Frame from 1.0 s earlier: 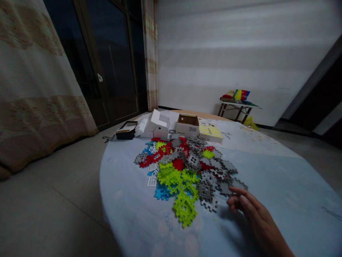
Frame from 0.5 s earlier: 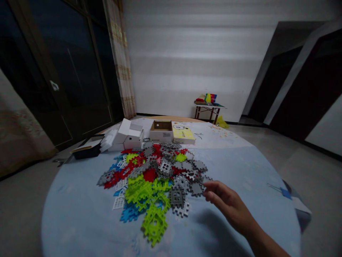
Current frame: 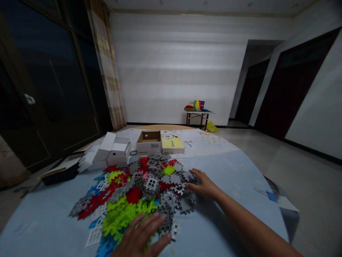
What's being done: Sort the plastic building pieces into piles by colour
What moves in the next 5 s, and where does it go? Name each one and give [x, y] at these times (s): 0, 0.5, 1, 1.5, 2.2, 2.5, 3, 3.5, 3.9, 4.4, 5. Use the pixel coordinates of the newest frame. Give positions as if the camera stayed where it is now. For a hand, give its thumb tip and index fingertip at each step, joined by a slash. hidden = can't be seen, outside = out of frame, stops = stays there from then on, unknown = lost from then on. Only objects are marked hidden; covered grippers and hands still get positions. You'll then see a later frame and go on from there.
pile of mixed plastic building pieces: [139, 196] [135, 188] [136, 178] [139, 194] [139, 203] [142, 199] [142, 198] [141, 197] [142, 196] [146, 192] [148, 180]
grey open-frame building piece: hidden hidden hidden hidden hidden hidden hidden hidden hidden [162, 180] [195, 154]
right hand: [187, 185]/[190, 171] [171, 194]/[170, 175] [175, 181]/[177, 169] [167, 194]/[166, 177] [150, 205]/[153, 176] [155, 217]/[154, 185] [174, 204]/[174, 173] [173, 180]/[173, 173] [164, 182]/[163, 171] [168, 185]/[165, 176] [200, 155]/[199, 154]

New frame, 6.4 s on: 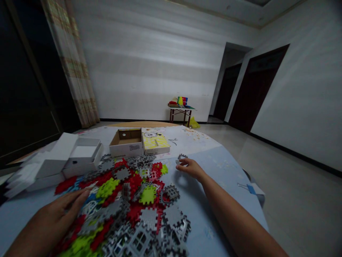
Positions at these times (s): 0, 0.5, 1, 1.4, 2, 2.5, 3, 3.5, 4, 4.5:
grey window building piece: hidden [138, 192] [143, 189] [166, 173] [177, 157] stops
grey open-frame building piece: hidden hidden hidden [171, 193] [171, 193] [171, 193] [178, 158] stops
red window building piece: hidden hidden hidden hidden [157, 171] [157, 171] [157, 171] [157, 173] [177, 168] [209, 156]
left hand: [86, 199]/[91, 192] [110, 206]/[114, 195] [139, 228]/[144, 215] [140, 228]/[146, 217] [141, 228]/[146, 217] stops
right hand: [177, 167]/[178, 161] [168, 165]/[167, 160] [146, 192]/[141, 190] [170, 170]/[169, 169] [178, 169]/[178, 165] [178, 204]/[169, 187] [179, 159]/[183, 149] [158, 181]/[154, 169] [179, 176]/[177, 163] [206, 159]/[208, 151]

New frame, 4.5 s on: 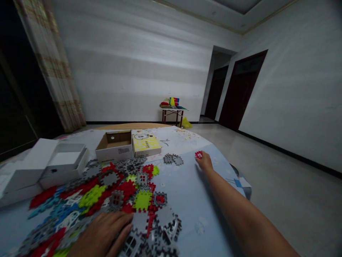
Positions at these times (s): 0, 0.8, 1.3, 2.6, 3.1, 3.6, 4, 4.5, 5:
red square building piece: [148, 171] [147, 170] [148, 174] [198, 153] stops
lime green square building piece: [156, 171] [156, 171] [156, 171] [156, 171] [156, 171] [155, 174] [155, 176] [186, 165] [200, 168]
right hand: [197, 158]/[199, 150] [151, 176]/[146, 167] [153, 175]/[151, 172] [200, 157]/[201, 152] [195, 161]/[192, 157] [158, 178]/[153, 168] [156, 184]/[154, 167] [187, 170]/[187, 158] [197, 168]/[197, 161]

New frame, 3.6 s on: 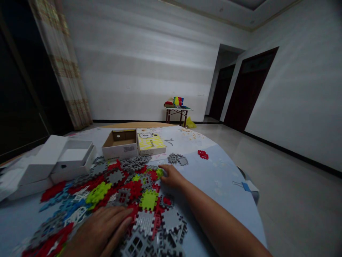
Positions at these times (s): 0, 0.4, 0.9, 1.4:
lime green square building piece: [160, 173] [160, 176] [192, 166] [207, 169]
left hand: [125, 231]/[134, 215] [122, 231]/[131, 215] [125, 233]/[133, 217] [119, 228]/[126, 212]
right hand: [162, 178]/[158, 168] [161, 184]/[158, 167] [192, 170]/[192, 159] [203, 169]/[202, 162]

